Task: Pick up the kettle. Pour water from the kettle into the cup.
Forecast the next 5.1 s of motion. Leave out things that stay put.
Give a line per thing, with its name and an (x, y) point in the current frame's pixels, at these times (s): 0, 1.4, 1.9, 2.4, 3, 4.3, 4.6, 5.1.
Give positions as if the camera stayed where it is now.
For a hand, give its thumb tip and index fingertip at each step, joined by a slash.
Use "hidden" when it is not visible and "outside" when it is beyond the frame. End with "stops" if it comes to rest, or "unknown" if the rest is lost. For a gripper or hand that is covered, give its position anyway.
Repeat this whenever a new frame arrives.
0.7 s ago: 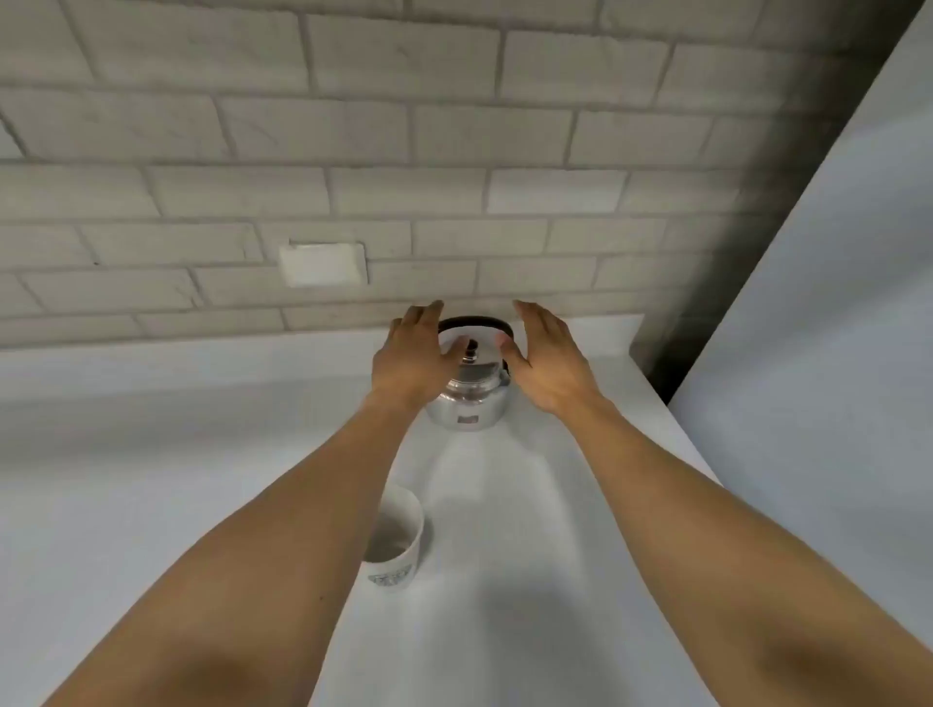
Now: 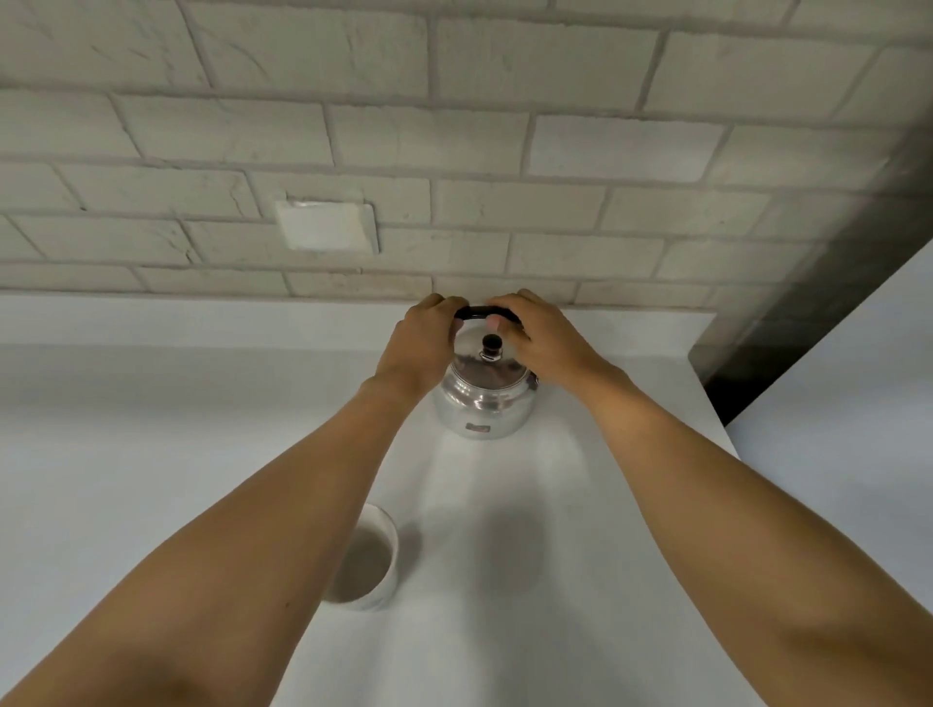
silver kettle with black handle: (485, 383) (549, 582) (543, 609) (551, 614) (556, 585) (552, 563) (549, 563) (534, 567)
left hand: (452, 321)/(461, 308) (558, 601)/(493, 488) (525, 609)/(462, 504) (518, 620)/(454, 506) (516, 587)/(463, 491) (502, 574)/(460, 484) (494, 576)/(459, 483) (481, 579)/(453, 494)
right hand: (494, 320)/(486, 312) (481, 498)/(476, 450) (387, 540)/(392, 476) (360, 543)/(368, 482) (336, 524)/(348, 465) (318, 508)/(342, 455) (312, 504)/(342, 453) (301, 510)/(331, 457)

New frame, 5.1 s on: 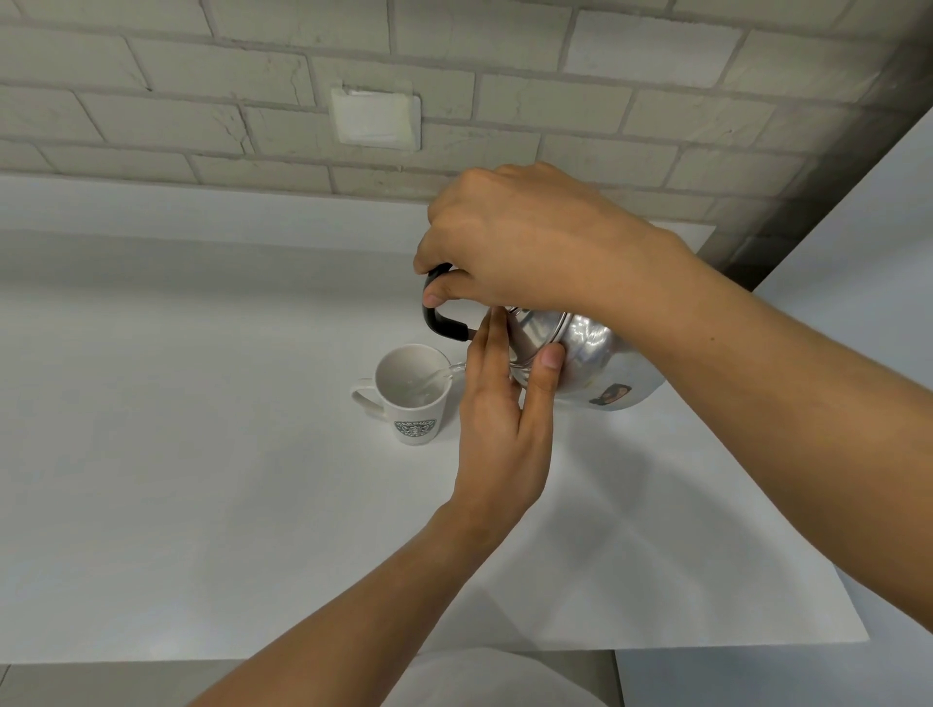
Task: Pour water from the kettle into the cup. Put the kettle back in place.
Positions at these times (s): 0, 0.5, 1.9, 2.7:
silver kettle with black handle: (580, 343) (569, 358) (510, 270) (507, 263)
left hand: (544, 343)/(513, 303) (553, 354)/(512, 304) (475, 211)/(479, 210) (491, 202)/(472, 183)
right hand: (416, 280)/(428, 257) (458, 273)/(451, 251) (551, 214)/(547, 202) (544, 223)/(563, 192)

